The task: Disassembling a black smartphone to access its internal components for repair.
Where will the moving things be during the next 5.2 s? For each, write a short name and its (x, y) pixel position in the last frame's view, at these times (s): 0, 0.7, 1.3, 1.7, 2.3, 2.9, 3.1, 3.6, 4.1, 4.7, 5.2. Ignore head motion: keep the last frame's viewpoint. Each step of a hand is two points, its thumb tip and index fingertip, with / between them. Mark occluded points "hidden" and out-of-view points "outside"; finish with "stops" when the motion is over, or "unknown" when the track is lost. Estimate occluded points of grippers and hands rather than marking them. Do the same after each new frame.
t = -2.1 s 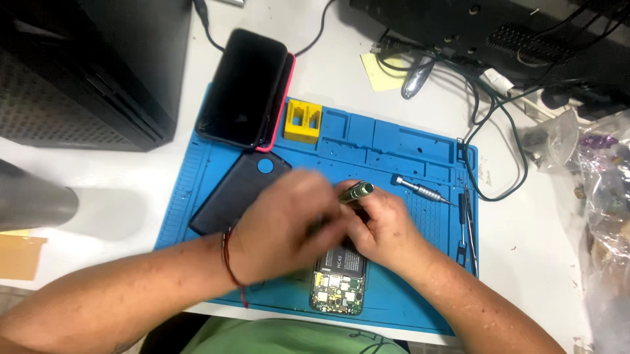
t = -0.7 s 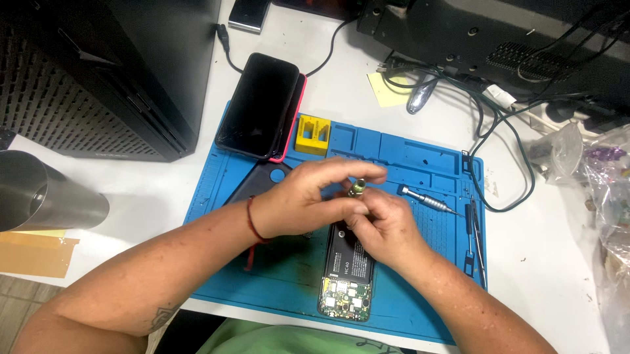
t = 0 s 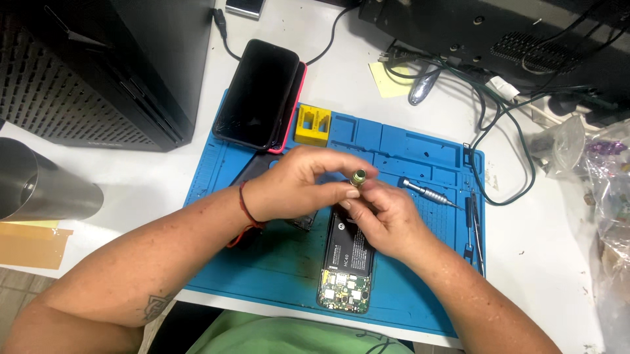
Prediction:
green precision screwdriver: (356, 181) (366, 185) (366, 188) (369, 189) (369, 185) (371, 189) (372, 188) (363, 199) (358, 192) (346, 188) (362, 196)
left hand: (358, 190)/(376, 169) (363, 188)/(370, 154) (369, 199)/(377, 177) (365, 194)/(379, 171) (368, 197)/(375, 167) (363, 196)/(376, 171) (362, 196)/(376, 173) (369, 209)/(387, 186) (369, 213)/(381, 183) (369, 204)/(377, 185) (369, 208)/(385, 192)
right hand: (346, 201)/(353, 207) (347, 202)/(352, 198) (346, 202)/(352, 202) (351, 206)/(355, 207) (345, 198)/(350, 190) (348, 208)/(351, 183) (347, 208)/(351, 179) (349, 212)/(356, 213) (349, 208)/(357, 218) (339, 212)/(350, 210) (343, 217)/(357, 219)

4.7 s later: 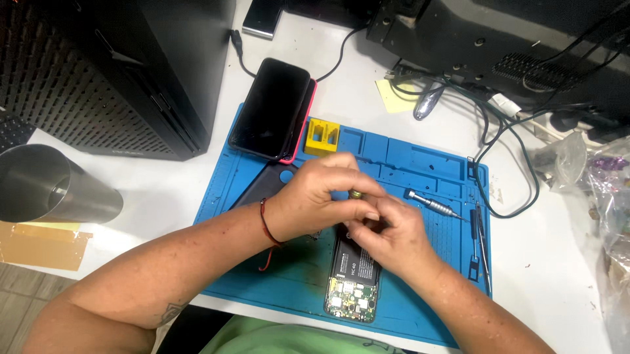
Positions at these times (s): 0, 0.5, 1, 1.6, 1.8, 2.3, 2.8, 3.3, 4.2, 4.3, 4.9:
green precision screwdriver: (355, 196) (371, 204) (376, 208) (377, 199) (379, 199) (402, 190) (407, 189) (385, 197) (383, 197) (383, 198) (371, 197)
left hand: (377, 210)/(385, 192) (378, 214)/(394, 199) (375, 210)/(396, 194) (375, 211)/(390, 170) (372, 201)/(387, 167) (357, 212)/(363, 197) (351, 191)/(352, 192) (339, 203)/(343, 206) (338, 210)/(342, 214) (337, 210)/(341, 214) (376, 211)/(377, 198)
right hand: (347, 219)/(358, 218) (352, 224)/(365, 226) (358, 221)/(364, 227) (367, 216)/(369, 215) (359, 216)/(363, 212) (381, 198)/(382, 184) (384, 195)/(387, 182) (364, 205)/(367, 193) (360, 207)/(364, 194) (360, 207)/(363, 194) (355, 208)/(355, 216)

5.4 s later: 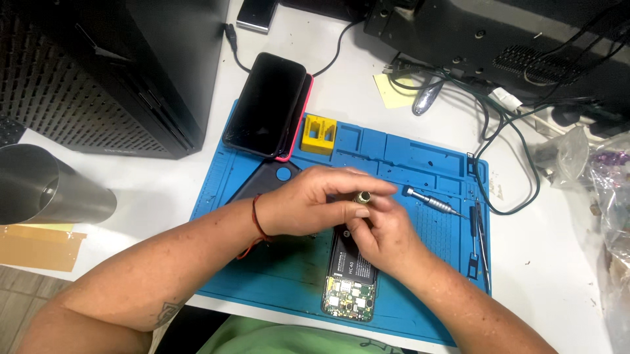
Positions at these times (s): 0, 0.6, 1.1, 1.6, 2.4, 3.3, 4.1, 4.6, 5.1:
green precision screwdriver: (361, 198) (357, 190) (358, 181) (366, 181) (386, 181) (419, 190) (424, 220) stops
left hand: (369, 212)/(388, 185) (372, 209)/(370, 184) (368, 200)/(367, 175) (363, 182)/(368, 160) (335, 218)/(341, 213) (357, 235)/(361, 217) (363, 229)/(362, 231) stops
right hand: (348, 210)/(347, 214) (345, 204)/(351, 208) (343, 208)/(355, 204) (353, 202)/(356, 200) (368, 198)/(370, 187) (397, 211)/(397, 196) (396, 227)/(402, 216) stops

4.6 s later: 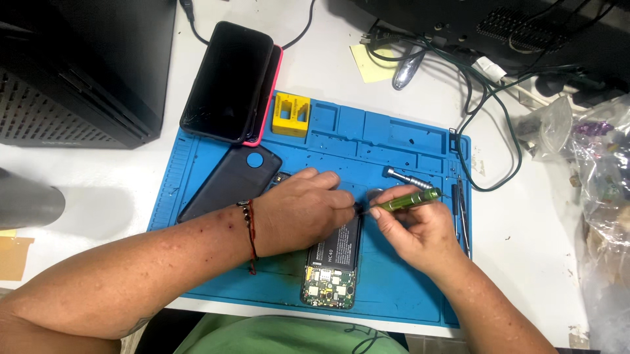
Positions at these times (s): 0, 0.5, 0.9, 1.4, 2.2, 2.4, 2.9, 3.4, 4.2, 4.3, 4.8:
green precision screwdriver: (402, 203) (402, 202) (394, 212) (398, 202) (392, 203) (385, 196) (414, 190) (407, 198) (385, 229) stops
left hand: (340, 216)/(340, 217) (341, 216)/(339, 219) (337, 217)/(341, 219) (400, 210)/(424, 193) (397, 211)/(421, 204) (394, 211)/(410, 199) (356, 224)/(360, 194) (335, 211)/(336, 202) stops
right hand: (374, 211)/(377, 201) (376, 212)/(381, 201) (366, 215)/(366, 207) (371, 218)/(372, 225) (379, 216)/(377, 215) (372, 212)/(371, 209) (394, 202)/(397, 186) (381, 208)/(388, 193) (375, 222)/(382, 201) (373, 228)/(378, 202) (378, 214)/(378, 193)

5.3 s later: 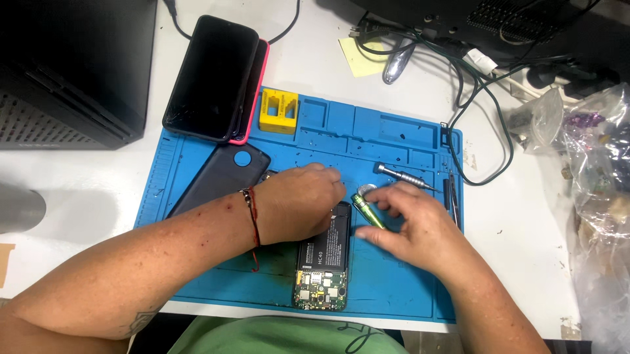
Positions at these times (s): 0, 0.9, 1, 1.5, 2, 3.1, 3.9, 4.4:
small flat metal pry pick: (367, 192) (365, 190) (365, 190) (364, 190) (367, 193) (333, 218) (325, 224) (330, 216)
left hand: (326, 210)/(331, 200) (304, 221)/(305, 195) (304, 218)/(306, 194) (316, 213)/(310, 205) (318, 217)/(320, 198) (314, 219)/(314, 197) (311, 213)/(312, 206) (311, 211)/(313, 207)
right hand: (366, 224)/(368, 200) (333, 223)/(329, 200) (331, 218)/(326, 197) (375, 190)/(371, 179) (376, 202)/(376, 186) (340, 218)/(341, 219) (330, 237)/(328, 226) (340, 227)/(337, 213)

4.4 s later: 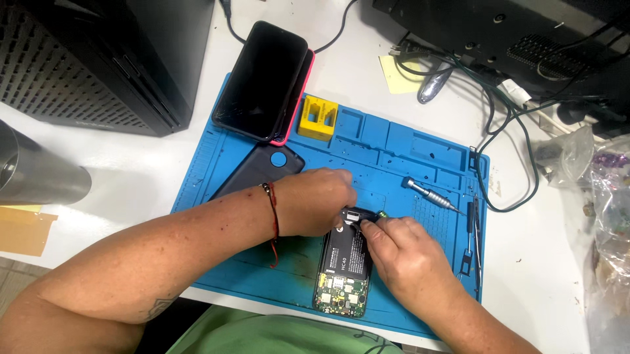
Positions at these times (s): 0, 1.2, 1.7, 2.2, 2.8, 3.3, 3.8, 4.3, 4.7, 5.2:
small flat metal pry pick: (358, 225) (347, 224) (345, 228) (341, 230) (341, 226) (341, 226) (340, 226) (342, 226) (344, 227) (349, 225)
left hand: (337, 218)/(339, 214) (330, 210)/(337, 217) (332, 212)/(332, 216) (327, 207)/(334, 213) (326, 207)/(333, 215) (328, 211)/(335, 215) (329, 236)/(337, 214) (329, 235)/(334, 213) (334, 232)/(334, 216) (333, 228)/(340, 210)
right hand: (367, 236)/(366, 222) (356, 237)/(355, 221) (355, 236)/(353, 226) (342, 244)/(344, 224) (333, 241)/(345, 231) (334, 231)/(351, 239) (343, 241)/(351, 227) (340, 228)/(357, 238) (352, 237)/(361, 233) (357, 230)/(360, 228)

